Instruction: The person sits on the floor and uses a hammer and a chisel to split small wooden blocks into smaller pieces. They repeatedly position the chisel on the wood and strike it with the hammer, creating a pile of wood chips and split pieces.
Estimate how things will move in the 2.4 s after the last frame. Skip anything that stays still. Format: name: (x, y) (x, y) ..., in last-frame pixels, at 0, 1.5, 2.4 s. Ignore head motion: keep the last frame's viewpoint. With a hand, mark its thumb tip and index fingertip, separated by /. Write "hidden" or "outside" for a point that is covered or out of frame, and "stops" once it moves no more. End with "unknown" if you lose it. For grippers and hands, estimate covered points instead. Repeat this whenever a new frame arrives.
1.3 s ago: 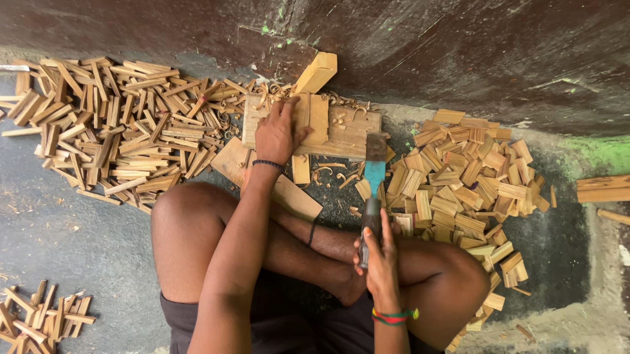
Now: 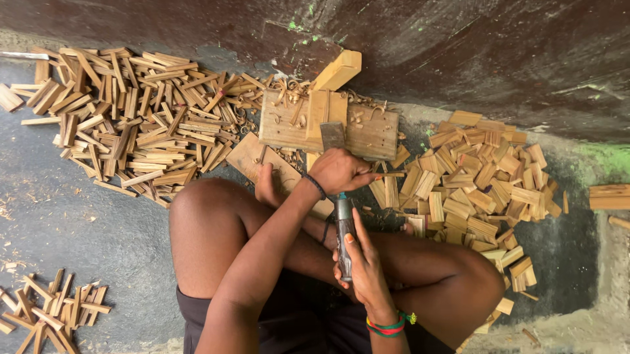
chisel with blue blade and dark handle: (342, 200) (378, 201) (372, 204)
left hand: (378, 179)/(356, 180) (330, 138)/(327, 114) (331, 136)/(317, 107)
right hand: (348, 237)/(356, 212) (366, 232)/(385, 211) (366, 241)/(364, 231)

